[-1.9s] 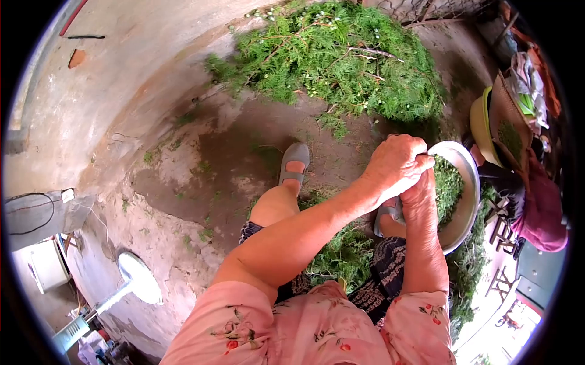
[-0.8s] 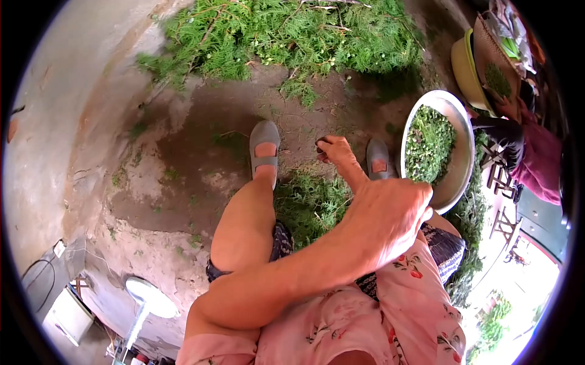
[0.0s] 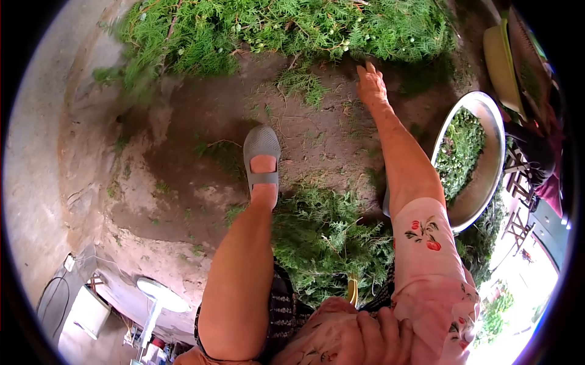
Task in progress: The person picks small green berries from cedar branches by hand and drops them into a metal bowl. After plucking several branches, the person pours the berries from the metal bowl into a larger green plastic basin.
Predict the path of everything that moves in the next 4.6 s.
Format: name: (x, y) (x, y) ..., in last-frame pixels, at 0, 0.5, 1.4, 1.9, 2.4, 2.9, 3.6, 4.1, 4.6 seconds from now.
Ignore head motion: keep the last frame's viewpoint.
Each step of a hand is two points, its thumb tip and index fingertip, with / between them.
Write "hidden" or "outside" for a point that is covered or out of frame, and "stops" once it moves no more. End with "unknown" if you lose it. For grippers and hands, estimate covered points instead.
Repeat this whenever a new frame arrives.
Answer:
round metal bowl: (467, 162) (467, 162) (467, 162) (467, 162) (467, 162) (467, 162) (467, 162) (459, 162) (468, 179)
small cedar sprig: hidden hidden hidden (393, 35) (383, 37) (331, 139) hidden hidden hidden
left hand: (285, 193)/(289, 190) (281, 199)/(286, 198) (271, 201)/(273, 199) (272, 216)/(272, 213) (280, 211)/(281, 205) (386, 306)/(403, 280) (441, 263)/(440, 237) (433, 183)/(424, 173) (442, 188)/(440, 175)
right hand: (359, 82)/(357, 64) (416, 105)/(414, 96) (371, 7)/outside (380, 26)/(408, 0) (372, 32)/(386, 34) (346, 131)/(361, 117) (479, 246)/(477, 245) (468, 207)/(466, 209) (482, 220)/(481, 216)

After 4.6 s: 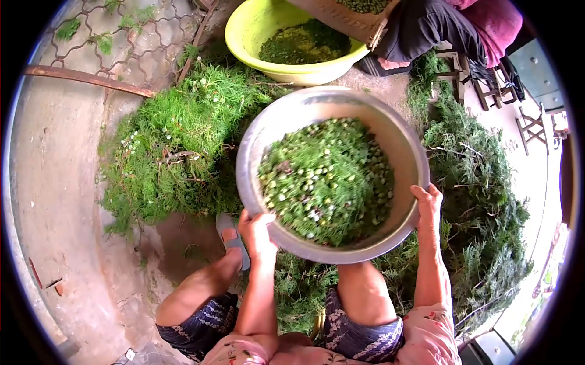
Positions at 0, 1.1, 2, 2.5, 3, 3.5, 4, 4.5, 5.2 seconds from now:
round metal bowl: (333, 175) (203, 71) (199, 30) (213, 17) (224, 10) (239, 2) (204, 23) (204, 90) (343, 172)
left hand: (270, 215)/(261, 207) (89, 76)/(91, 74) outside unknown
right hand: (416, 188)/(416, 185) (320, 58)/(320, 65) (292, 50)/(283, 46) (304, 41)/(293, 39) (302, 52)/(294, 48) (304, 59)/(299, 62) (290, 52)/(286, 65) (276, 92)/(283, 83) (409, 229)/(416, 220)

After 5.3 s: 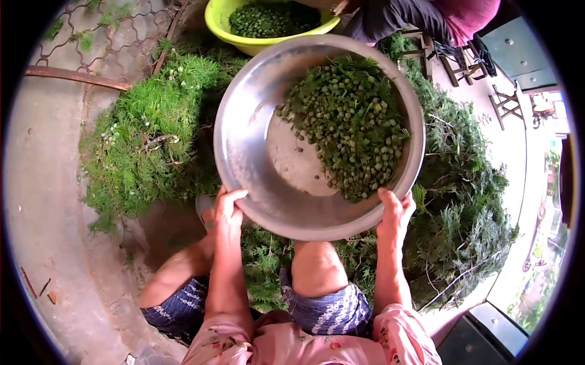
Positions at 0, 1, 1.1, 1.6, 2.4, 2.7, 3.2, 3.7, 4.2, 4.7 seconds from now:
round metal bowl: (319, 137) (344, 141) (343, 142) (344, 144) (334, 141) stops
left hand: (246, 186)/(237, 169) (266, 218)/(261, 205) (256, 237)/(254, 224) (148, 319)/(139, 312) (151, 320)/(146, 312) (156, 336)/(146, 331) unknown
right hand: (385, 190)/(393, 182) (384, 190)/(400, 192) (377, 200)/(394, 196) (332, 220)/(333, 212) (311, 252)/(312, 239) (241, 281)/(238, 260) (223, 301)/(221, 282) (211, 295)/(215, 281) stops

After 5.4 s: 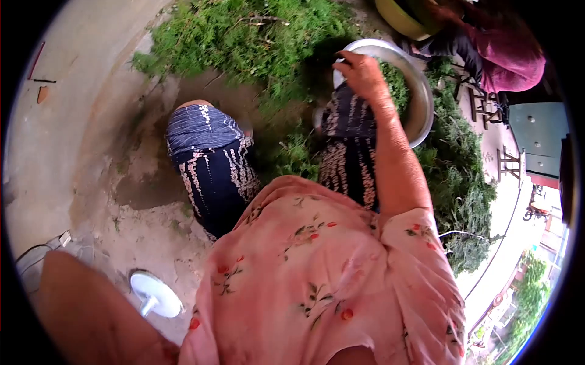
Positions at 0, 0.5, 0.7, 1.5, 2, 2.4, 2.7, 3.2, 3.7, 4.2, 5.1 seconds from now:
small cedar sprig: (282, 95) (282, 95) (282, 95) (282, 95) (277, 71) (264, 78) (254, 117) (280, 128) (282, 132) (277, 127) (268, 116)
right hand: (338, 65)/(341, 54) (321, 45)/(319, 42) (306, 86)/(308, 78) (278, 92)/(285, 83) (281, 84)/(283, 81) (269, 115)/(271, 110) (275, 151)/(273, 146) (287, 140)/(282, 134) (298, 132)/(298, 135) (378, 95)/(374, 94) (278, 141)/(277, 150)

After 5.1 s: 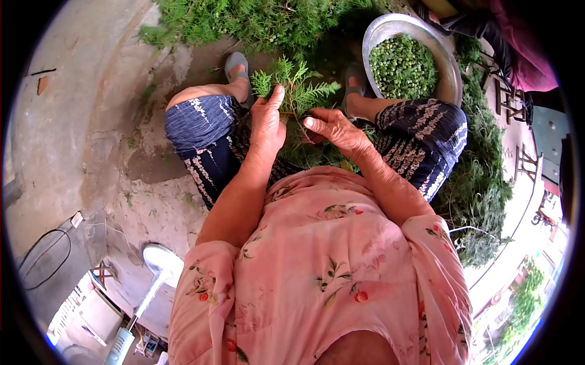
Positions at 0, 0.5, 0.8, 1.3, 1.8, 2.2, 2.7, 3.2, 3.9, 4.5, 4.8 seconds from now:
small cedar sprig: (292, 91) (315, 79) (298, 82) (315, 89) (314, 100) (313, 100) (312, 98) (322, 101) (307, 98) (301, 92) (283, 91)
left hand: (281, 85)/(280, 87) (292, 95)/(290, 108) (298, 101)/(292, 108) (304, 118)/(299, 118) (303, 103)/(286, 96) (309, 109)/(290, 115) (311, 112)/(296, 117) (304, 112)/(295, 113) (295, 103)/(287, 104) (291, 97)/(286, 102) (275, 88)/(275, 92)
right hand: (304, 121)/(302, 129) (309, 116)/(309, 120) (299, 126)/(300, 130) (316, 118)/(303, 102) (312, 121)/(310, 115) (309, 121)/(309, 117) (311, 120)/(313, 117) (305, 126)/(312, 123) (316, 145)/(305, 128) (316, 138)/(320, 140) (316, 134)/(317, 143)

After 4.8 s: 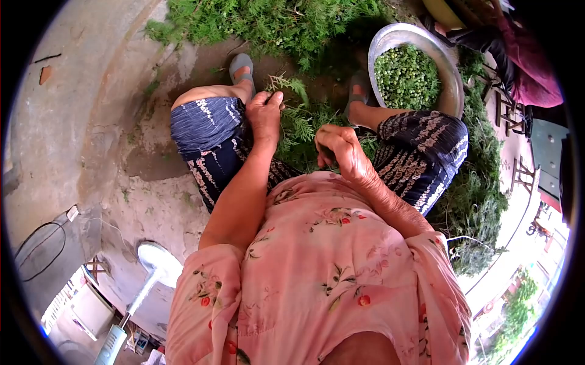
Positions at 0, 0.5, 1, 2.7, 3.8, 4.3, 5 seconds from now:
small cedar sprig: (289, 96) (313, 96) (283, 100) hidden hidden hidden hidden
leafy cedar branch: hidden hidden hidden hidden (316, 57) (316, 57) (316, 29)
left hand: (282, 94)/(281, 97) (306, 103)/(298, 103) (270, 83)/(272, 94) (321, 136)/(319, 122) (343, 82)/(343, 74) (342, 73)/(342, 65) (341, 76)/(340, 74)
right hand: (323, 142)/(323, 151) (301, 131)/(313, 129) (314, 148)/(314, 147) (404, 86)/(400, 86) (337, 76)/(337, 71) (336, 71)/(335, 66) (327, 35)/(329, 38)

